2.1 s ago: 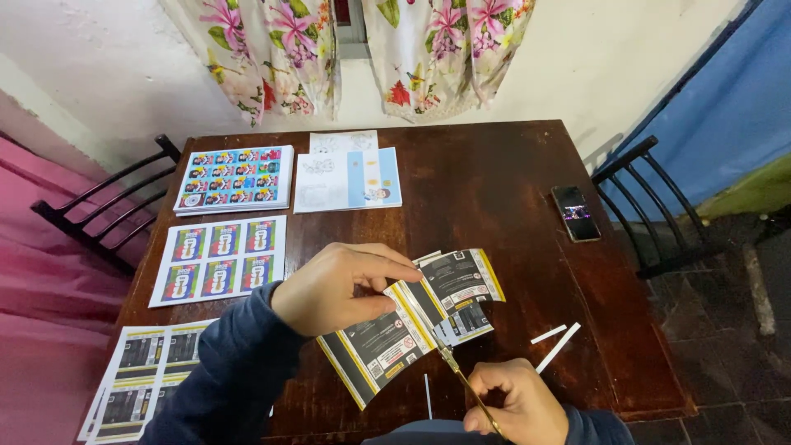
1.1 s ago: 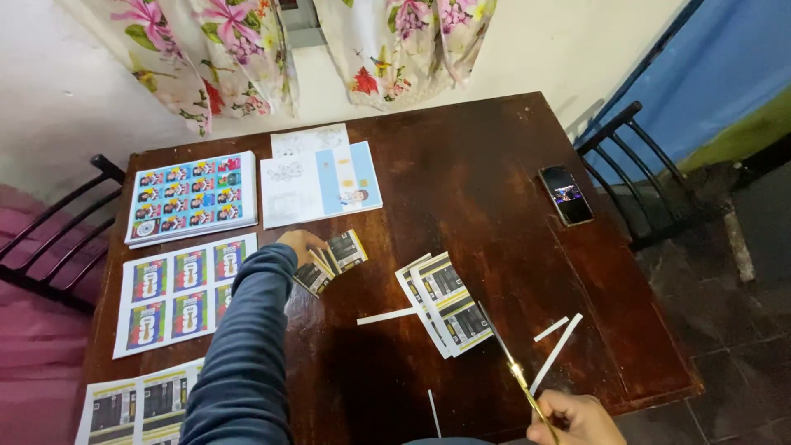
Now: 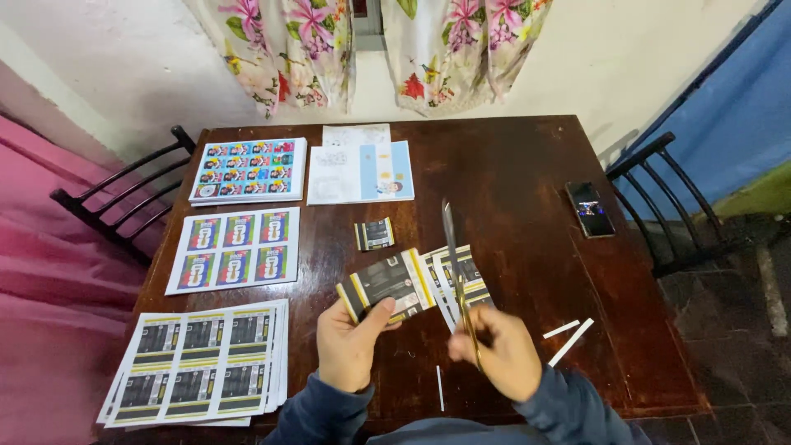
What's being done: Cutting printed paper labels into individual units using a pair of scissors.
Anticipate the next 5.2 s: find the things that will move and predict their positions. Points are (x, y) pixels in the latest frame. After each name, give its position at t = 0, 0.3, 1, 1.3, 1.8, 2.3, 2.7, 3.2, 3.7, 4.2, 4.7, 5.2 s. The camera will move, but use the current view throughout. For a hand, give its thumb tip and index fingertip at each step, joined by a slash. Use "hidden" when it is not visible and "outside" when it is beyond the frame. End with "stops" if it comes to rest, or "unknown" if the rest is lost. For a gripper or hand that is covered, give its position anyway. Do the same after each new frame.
gold-handled scissors: (460, 292) (460, 339) (458, 338) (458, 339) (459, 341) (459, 341) (456, 339) (455, 340) (455, 336) (453, 335) (439, 370) (490, 376)
single black and yellow label: (386, 288) (393, 290) (394, 293) (392, 295) (391, 296) (391, 296) (391, 294) (388, 298) (395, 303) (397, 301) (393, 333) (378, 235)
left hand: (389, 302)/(392, 288) (395, 302)/(402, 282) (394, 306)/(400, 284) (395, 309)/(401, 284) (392, 309)/(399, 285) (390, 309)/(396, 285) (388, 307)/(396, 285) (387, 310)/(395, 288) (394, 317)/(401, 296) (394, 314)/(403, 294) (394, 344)/(397, 335) (378, 247)/(373, 241)
right hand: (454, 340)/(460, 338) (466, 404)/(474, 391) (466, 408)/(473, 395) (468, 409)/(472, 397) (469, 412)/(477, 399) (462, 408)/(477, 396) (457, 404)/(481, 396) (454, 408)/(476, 398) (454, 401)/(474, 396) (452, 395)/(472, 394) (438, 396)/(449, 405) (490, 412)/(499, 425)

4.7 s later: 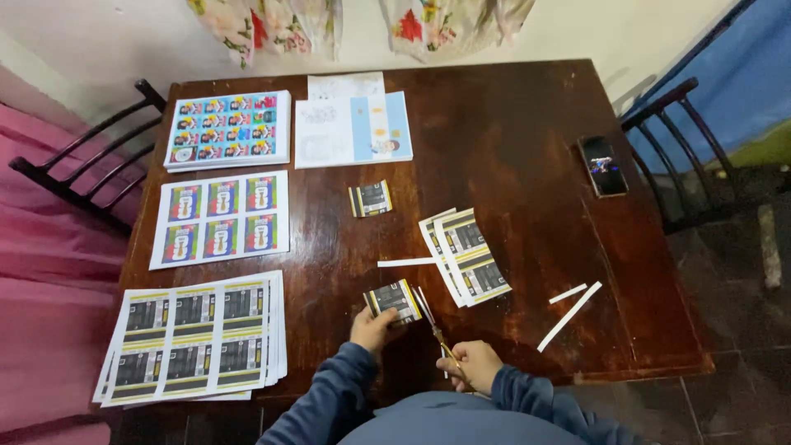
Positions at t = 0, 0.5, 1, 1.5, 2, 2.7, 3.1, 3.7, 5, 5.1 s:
gold-handled scissors: (439, 336) (491, 340) (513, 335) (541, 322) (586, 223) (648, 216) (587, 235) (521, 308) (515, 301) (514, 302)
single black and yellow label: (392, 303) (372, 197) (383, 181) (383, 189) stops
strip of two black and yellow labels: (473, 256) (473, 256) (473, 256) (483, 252) (537, 219) (523, 231) (486, 234) (433, 273) (421, 278) (421, 283)
left hand: (392, 311)/(395, 302) (372, 212)/(366, 205) (397, 207)/(391, 201) (449, 226)/(440, 221) (468, 262)/(455, 254) (419, 287)/(418, 252) (495, 262)/(499, 249) (478, 254)/(477, 228) (480, 261)/(481, 239) (480, 262)/(480, 239)
right hand: (439, 362)/(449, 370) (491, 375)/(499, 387) (511, 371)/(519, 383) (536, 359)/(541, 366) (536, 253)/(538, 250) (574, 257)/(594, 249) (532, 288)/(546, 282) (524, 377)/(525, 357) (510, 364)/(525, 363) (508, 367)/(523, 366)

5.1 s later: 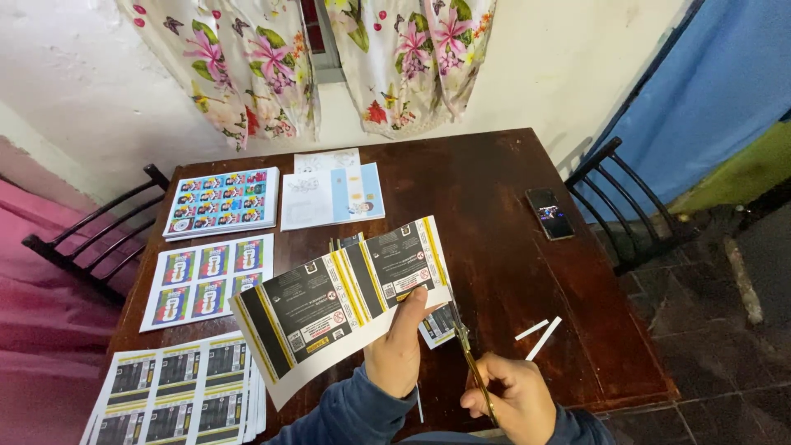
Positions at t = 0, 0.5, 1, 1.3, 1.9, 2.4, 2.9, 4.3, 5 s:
gold-handled scissors: (462, 334) (465, 329) (470, 328) (469, 330) (478, 332) (480, 333) (522, 290) (457, 289) (445, 322)
strip of two black and yellow labels: (344, 299) (360, 305) (365, 305) (364, 306) (378, 307) (384, 309) (407, 278) (334, 273) (327, 292)
left hand: (419, 294)/(420, 276) (430, 308)/(429, 290) (436, 309)/(435, 291) (436, 310)/(435, 292) (447, 317)/(448, 302) (452, 319)/(453, 306) (462, 302)/(465, 286) (395, 283)/(394, 268) (406, 288)/(404, 276)
right hand: (461, 395)/(476, 395) (461, 388)/(478, 388) (463, 384)/(480, 385) (462, 385)/(478, 387) (470, 382)/(487, 387) (470, 381)/(485, 386) (506, 331)/(510, 340) (453, 344)/(459, 336) (444, 384)/(454, 370)

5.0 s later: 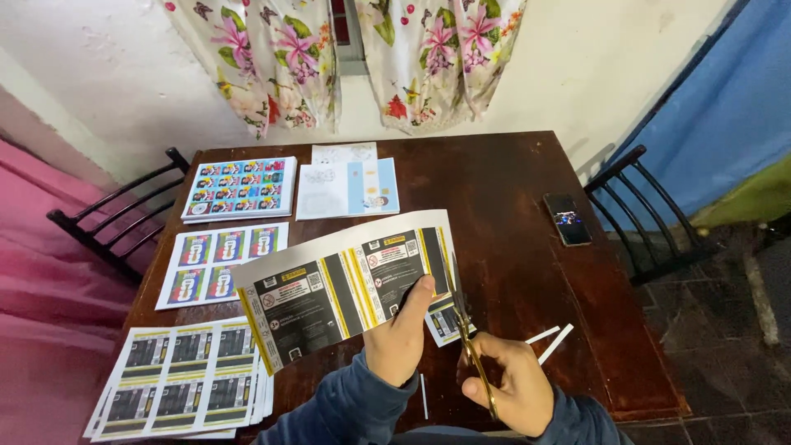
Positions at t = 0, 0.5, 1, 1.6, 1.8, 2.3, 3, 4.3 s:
gold-handled scissors: (462, 321) (462, 322) (463, 322) (465, 324) (468, 322) (475, 322) (482, 328) (523, 336)
strip of two black and yellow labels: (347, 284) (348, 288) (347, 289) (346, 289) (354, 290) (369, 295) (379, 304) (455, 281)
left hand: (426, 285)/(424, 273) (432, 295)/(433, 279) (434, 297)/(431, 280) (427, 294)/(425, 281) (432, 296)/(432, 284) (441, 304)/(443, 291) (455, 312)/(454, 298) (504, 304)/(508, 299)
right hand: (460, 383)/(469, 370) (459, 383)/(472, 373) (456, 385)/(476, 378) (457, 383)/(478, 386) (463, 386)/(480, 381) (468, 385)/(483, 378) (470, 375)/(483, 371) (506, 358)/(512, 369)

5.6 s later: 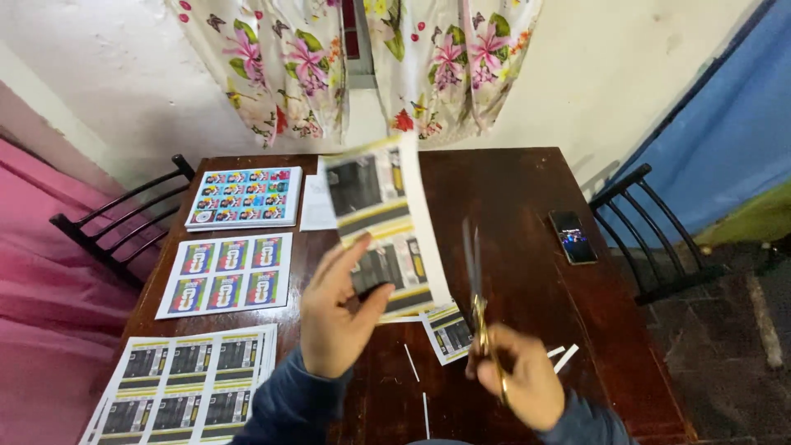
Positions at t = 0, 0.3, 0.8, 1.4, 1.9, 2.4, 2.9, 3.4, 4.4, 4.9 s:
gold-handled scissors: (478, 309) (454, 337) (456, 337) (456, 332) (459, 340) (457, 340) (470, 342) (471, 347) (457, 352) (470, 340)
strip of two black and yellow labels: (384, 231) (370, 217) (390, 223) (392, 224) (385, 223) (385, 229) (416, 262) (417, 264) (400, 301) (427, 325)
left hand: (387, 288)/(370, 239) (383, 281)/(353, 225) (400, 295)/(374, 231) (405, 296)/(379, 234) (401, 294)/(373, 233) (402, 301)/(373, 236) (425, 336)/(403, 268) (428, 339)/(404, 271) (386, 308)/(374, 250) (416, 334)/(411, 278)
right hand: (475, 367)/(476, 359) (467, 403)/(466, 401) (471, 403)/(462, 398) (472, 403)/(473, 403) (460, 406)/(477, 402) (465, 411)/(476, 405) (467, 396)/(471, 394) (461, 395)/(474, 394) (464, 417)/(475, 411) (467, 402)/(464, 387)

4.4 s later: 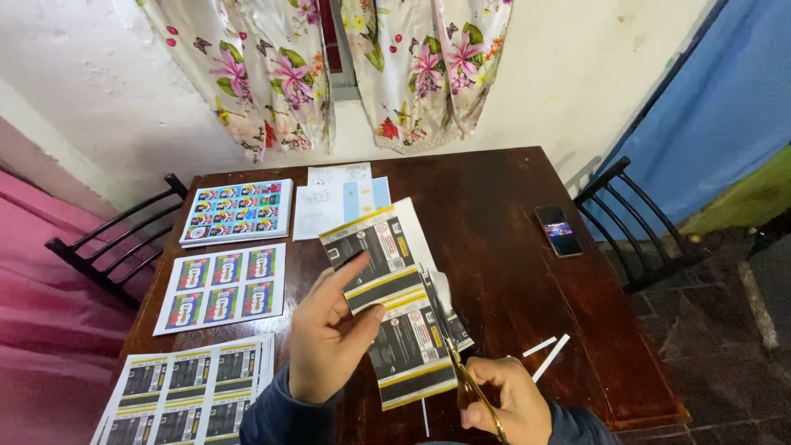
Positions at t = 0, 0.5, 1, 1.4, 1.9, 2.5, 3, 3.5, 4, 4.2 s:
gold-handled scissors: (451, 350) (463, 338) (460, 341) (460, 344) (474, 341) (529, 351) (531, 342) (503, 325) (468, 342) (467, 345)
strip of two black and yellow labels: (392, 302) (419, 324) (416, 322) (416, 320) (436, 335) (504, 331) (497, 320) (424, 255) (386, 246) (382, 246)
left hand: (378, 309)/(364, 254) (409, 333)/(401, 279) (408, 335)/(398, 280) (407, 336)/(398, 281) (426, 342)/(419, 285) (497, 334)/(498, 292) (486, 350)/(487, 320) (422, 308)/(408, 263) (399, 317)/(365, 260) (399, 319)/(363, 261)
right hand: (460, 413)/(472, 407) (462, 398)/(460, 385) (457, 395)/(467, 393) (453, 395)/(467, 392) (466, 392)/(475, 387) (517, 369)/(522, 381) (519, 352)/(523, 370) (512, 382)/(510, 382) (479, 412)/(491, 402) (478, 419)/(489, 403)

